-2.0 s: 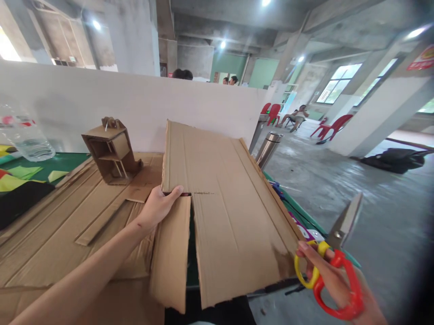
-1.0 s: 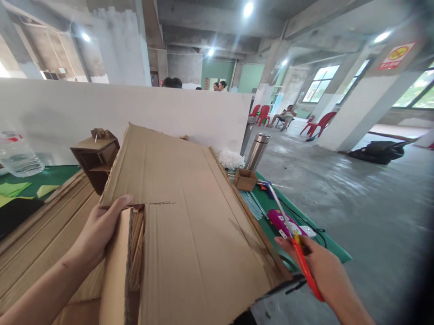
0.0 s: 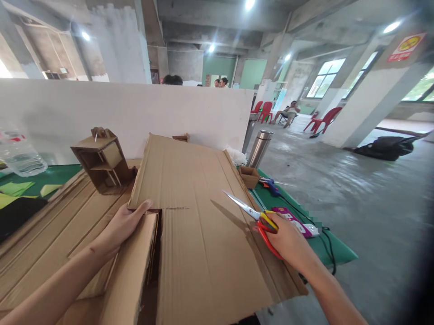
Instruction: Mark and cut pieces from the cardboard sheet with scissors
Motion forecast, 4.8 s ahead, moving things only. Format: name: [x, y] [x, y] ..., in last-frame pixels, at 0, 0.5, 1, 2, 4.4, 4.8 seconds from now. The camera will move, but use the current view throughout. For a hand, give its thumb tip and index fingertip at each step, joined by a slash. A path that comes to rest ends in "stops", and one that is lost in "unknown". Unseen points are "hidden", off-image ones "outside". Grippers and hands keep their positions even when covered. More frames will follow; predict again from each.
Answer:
large cardboard sheet: [203, 217] [203, 221] [205, 222] [198, 202] hidden [194, 217]
rectangular cardboard strip: [132, 266] [123, 248] [178, 243] [190, 251] [151, 241] [176, 232]
red and yellow scissors: [261, 221] [247, 219] [244, 220] [245, 206] hidden hidden
left hand: [155, 200]/[153, 203] [135, 189]/[128, 184] [190, 185]/[185, 189] [198, 213]/[201, 206] [163, 196]/[160, 194] [180, 192]/[178, 191]
right hand: [257, 225]/[259, 220] [250, 224]/[247, 215] [249, 227]/[249, 217] [249, 216]/[252, 207] unknown

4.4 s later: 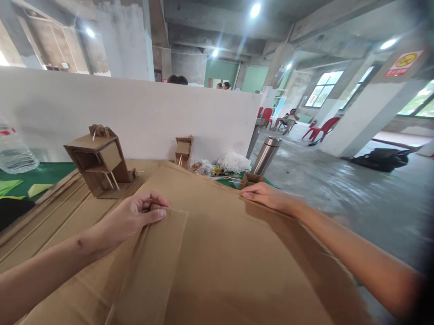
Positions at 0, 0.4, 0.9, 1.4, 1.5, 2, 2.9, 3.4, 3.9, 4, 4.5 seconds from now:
large cardboard sheet: hidden [211, 252] [183, 256] stops
rectangular cardboard strip: [155, 266] [182, 248] [185, 249] [193, 235] [194, 230] [189, 210] [192, 203] [193, 200] [200, 190] stops
small cardboard box with two sticks: [252, 181] [252, 181] [251, 183] [231, 194] [223, 203] [211, 213] [210, 210] [205, 210] [205, 226] stops
left hand: [170, 209]/[166, 205] [187, 201]/[184, 200] [190, 204]/[190, 205] [186, 196]/[186, 195] [184, 192]/[184, 191] [181, 178]/[181, 174] [182, 181]/[210, 184] [182, 181]/[212, 193] [186, 183]/[218, 206] stops

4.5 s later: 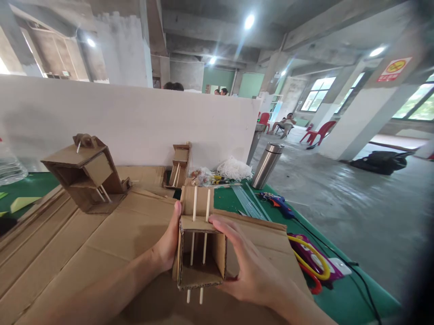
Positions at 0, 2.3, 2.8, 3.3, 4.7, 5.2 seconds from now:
rectangular cardboard strip: [197, 206] hidden [188, 208] [191, 212] [187, 211] [187, 210]
small cardboard box with two sticks: [201, 253] [203, 225] [206, 229] stops
right hand: [215, 276]/[214, 224] [211, 259]/[207, 212] [211, 259]/[207, 214] [212, 257]/[211, 211] stops

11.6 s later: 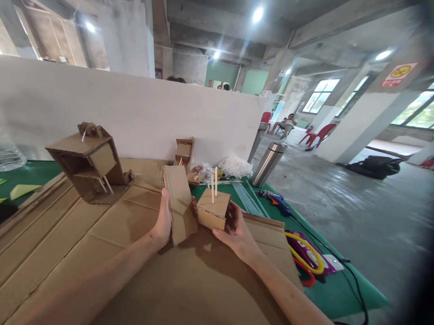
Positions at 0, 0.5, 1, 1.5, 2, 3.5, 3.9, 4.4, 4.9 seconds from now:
rectangular cardboard strip: [180, 204] [181, 205] [183, 206] [187, 206] [195, 212] outside outside outside outside
small cardboard box with two sticks: [214, 209] [215, 210] [237, 183] [238, 195] [242, 194] stops
left hand: [167, 188]/[195, 196] [168, 187]/[197, 199] [171, 186]/[196, 198] [173, 186]/[197, 194] [186, 190]/[212, 205] outside outside outside outside
right hand: [217, 230]/[225, 202] [216, 230]/[225, 203] [237, 194]/[247, 171] [245, 202]/[238, 179] [243, 208]/[239, 191] unknown

